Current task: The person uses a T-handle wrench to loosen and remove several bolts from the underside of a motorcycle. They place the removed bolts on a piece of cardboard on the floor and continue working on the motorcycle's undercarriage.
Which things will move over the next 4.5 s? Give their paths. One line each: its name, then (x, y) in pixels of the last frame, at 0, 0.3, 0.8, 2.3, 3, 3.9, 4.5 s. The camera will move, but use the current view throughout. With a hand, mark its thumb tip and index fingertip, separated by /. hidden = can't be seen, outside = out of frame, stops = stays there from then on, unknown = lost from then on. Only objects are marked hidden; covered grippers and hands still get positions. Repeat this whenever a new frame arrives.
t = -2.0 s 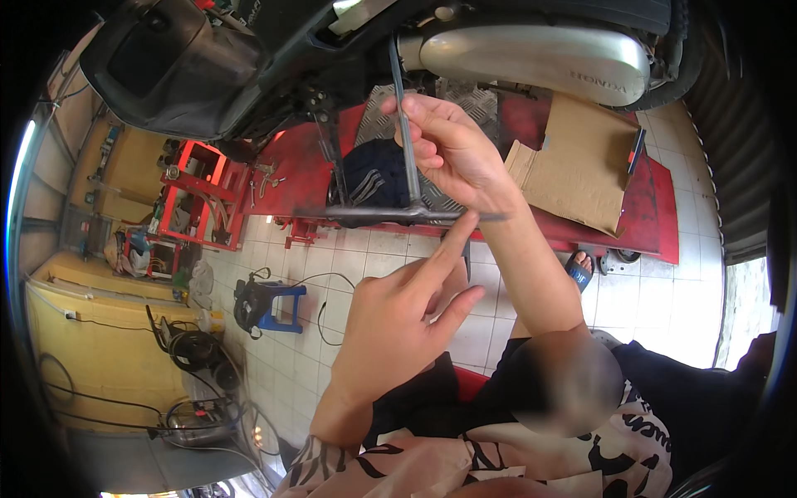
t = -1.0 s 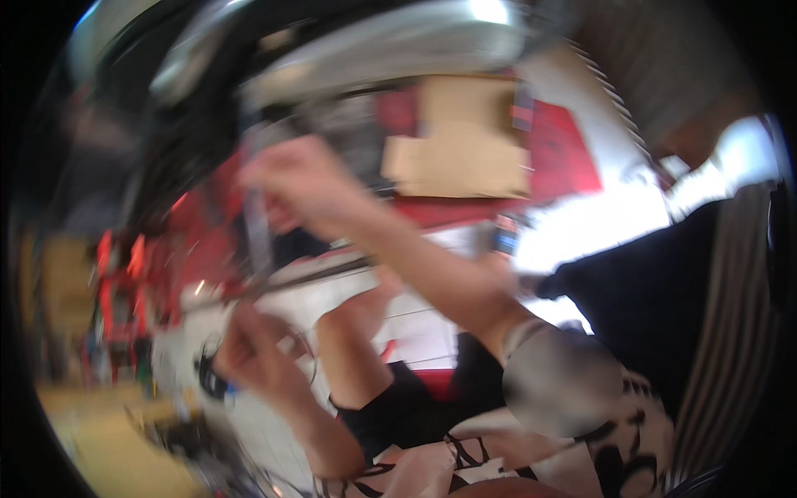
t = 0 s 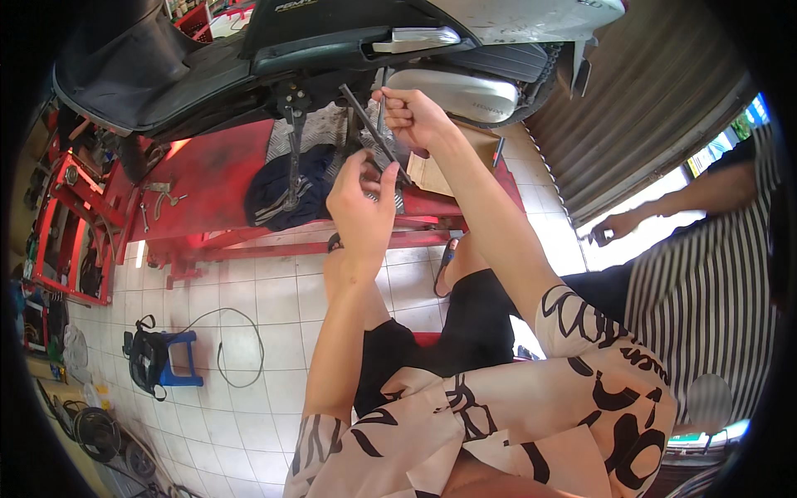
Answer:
steel T-handle wrench: (380, 116) (380, 122) (393, 149) (368, 155) (370, 139) (374, 139) (392, 135)
left hand: (394, 162)/(375, 156) (371, 165)/(376, 148) (389, 238)/(379, 221) (374, 247)/(393, 251) (438, 278)/(425, 270) (368, 255)/(336, 217) (405, 261)/(359, 211)
right hand: (383, 89)/(377, 95) (376, 104)/(369, 118) (390, 124)/(387, 145) (364, 129)/(356, 157) (371, 111)/(352, 131) (391, 102)/(367, 116) (413, 106)/(391, 123)

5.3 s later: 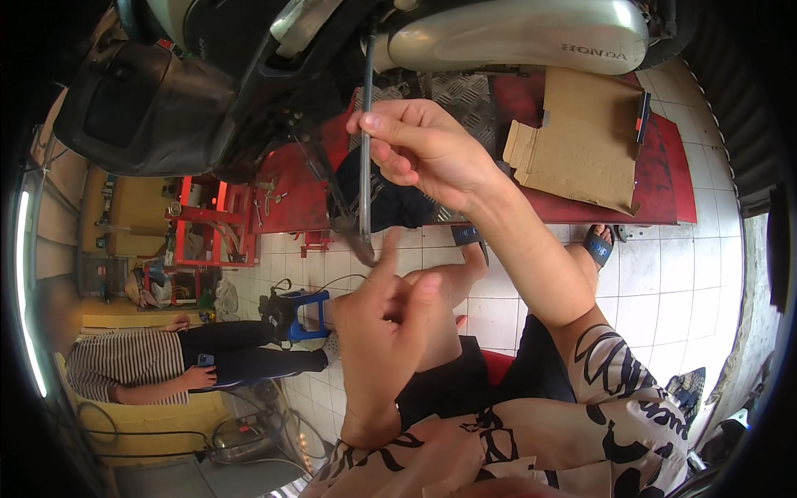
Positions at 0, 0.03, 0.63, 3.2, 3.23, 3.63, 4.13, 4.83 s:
steel T-handle wrench: (365, 156) (363, 155) (367, 161) (474, 272) (470, 271) (451, 286) (424, 285) (445, 275)
left hand: (429, 278)/(399, 231) (417, 276)/(387, 233) (368, 291)/(344, 261) (427, 279)/(434, 278) (418, 276)/(425, 276) (406, 278)/(413, 295) (401, 284)/(408, 302) (399, 269)/(409, 298)

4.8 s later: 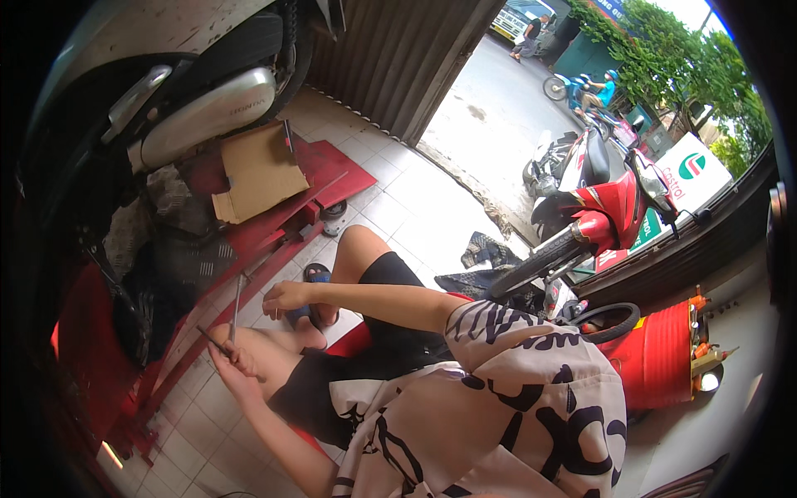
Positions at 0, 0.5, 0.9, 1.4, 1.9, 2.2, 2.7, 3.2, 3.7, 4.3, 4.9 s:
steel T-handle wrench: (234, 317) (303, 272) (310, 254) (266, 218) (261, 238) (264, 245) (232, 221) (206, 214) (199, 217) (203, 205) (182, 225)
left hand: (203, 342)/(228, 360) (306, 310)/(315, 325) (378, 302)/(363, 310) (255, 221)/(264, 216) (251, 231)/(246, 222) (258, 245)/(257, 231) (234, 214)/(234, 211) (195, 206)/(203, 195) (180, 204)/(197, 190) (188, 206)/(215, 194) (176, 217)/(208, 201)
right hand: (264, 305)/(268, 316) (323, 287)/(303, 292) (319, 265)/(310, 265) (280, 222)/(285, 237) (267, 228)/(264, 241) (270, 229)/(265, 254) (286, 232)/(271, 252) (233, 261)/(235, 236) (227, 284)/(225, 231) (253, 209)/(220, 220) (182, 258)/(186, 247)

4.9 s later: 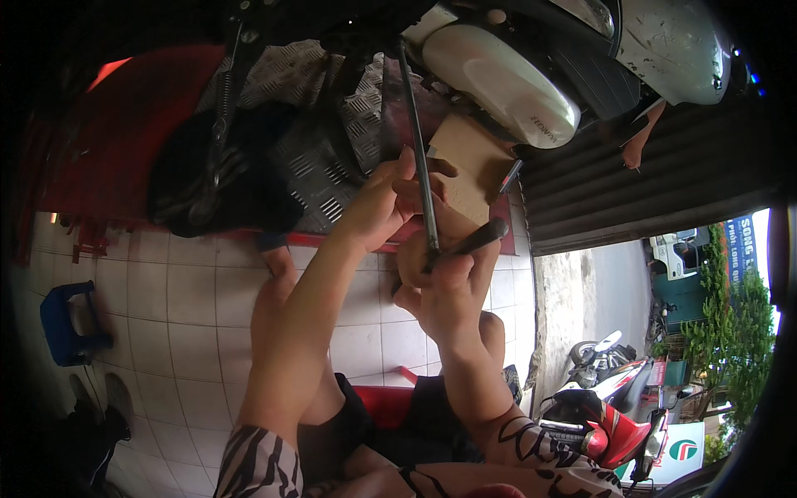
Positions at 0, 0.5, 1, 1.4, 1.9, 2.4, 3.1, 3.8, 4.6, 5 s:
steel T-handle wrench: (422, 174) (423, 163) (429, 170) (432, 165) (412, 166) (387, 162) (378, 158) (419, 161) (413, 169) (424, 176)
left hand: (410, 147)/(450, 174) (409, 127)/(427, 158) (420, 127)/(434, 158) (429, 147)/(440, 178) (350, 132)/(355, 138) (370, 299)/(338, 255) (367, 268)/(350, 269) (389, 275)/(354, 223) (396, 272)/(379, 259) (427, 297)/(388, 250)
right hand: (448, 265)/(401, 205) (362, 254)/(428, 194) (530, 284)/(494, 252) (465, 205)/(420, 229) (429, 216)/(404, 238) (414, 192)/(391, 216) (398, 168)/(385, 188) (429, 169)/(405, 188) (439, 171)/(417, 192) (435, 161)/(414, 171)

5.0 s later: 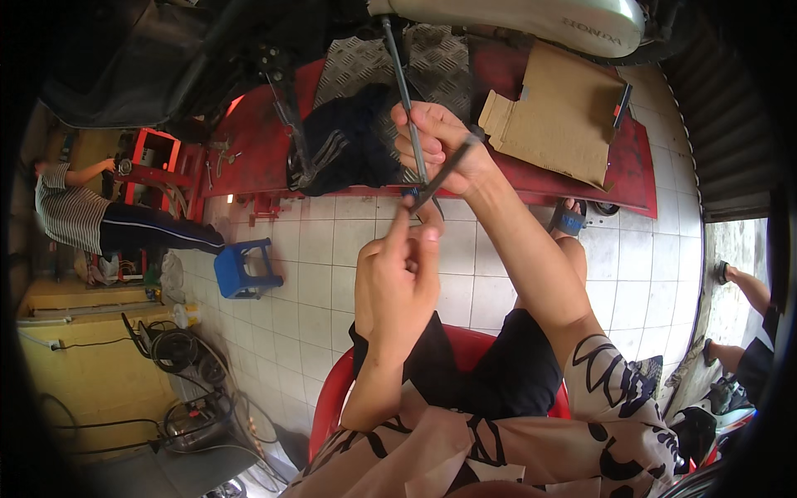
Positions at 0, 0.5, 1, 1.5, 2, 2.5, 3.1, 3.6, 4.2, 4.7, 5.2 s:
steel T-handle wrench: (412, 124) (410, 129) (411, 127) (397, 123) (395, 127) (402, 125) (422, 115) (488, 158) (529, 152) (521, 156) (479, 143)
small metal bolt: hidden hidden hidden hidden hidden hidden hidden hidden (363, 30) (449, 63) (529, 111)
left hand: (437, 231)/(404, 191) (479, 249)/(449, 187) (456, 244)/(414, 182) (459, 255)/(426, 196) (468, 257)/(423, 179) (454, 248)/(395, 183) (495, 272)/(478, 197) (411, 88)/(428, 88) (353, 24)/(357, 19) (501, 135)/(501, 141) (499, 228)/(501, 207)
right hand: (419, 109)/(400, 123) (416, 106)/(395, 115) (417, 100)/(395, 110) (408, 97)/(385, 107) (404, 101)/(378, 107) (411, 98)/(388, 107) (428, 84)/(403, 92) (501, 138)/(501, 154) (533, 125)/(535, 148) (523, 124)/(529, 153) (472, 113)/(483, 149)

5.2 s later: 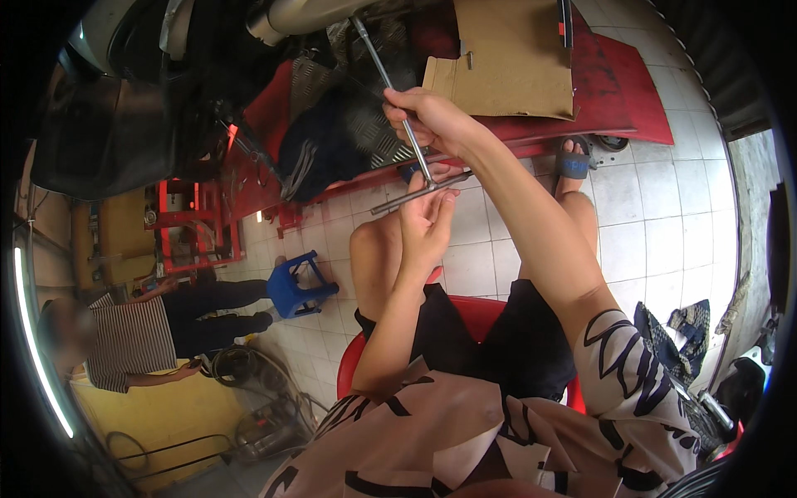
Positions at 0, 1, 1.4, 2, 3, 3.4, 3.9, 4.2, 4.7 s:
steel T-handle wrench: (401, 116) (402, 118) (379, 122) (384, 119) (351, 114) (369, 107) (350, 115) (362, 116) (379, 125)
left hand: (450, 190)/(448, 168) (437, 186)/(444, 179) (390, 189)/(413, 181) (402, 193)/(394, 180) (347, 163)/(357, 161) (348, 149)/(395, 166) (328, 165)/(336, 182) (308, 187)/(295, 165) (380, 207)/(332, 173)
right hand: (387, 90)/(406, 119) (388, 82)/(408, 113) (367, 94)/(380, 125) (375, 75)/(383, 105) (354, 65)/(343, 92) (356, 76)/(349, 100) (341, 133)/(341, 153) (353, 129)/(359, 149) (365, 108)/(367, 123)

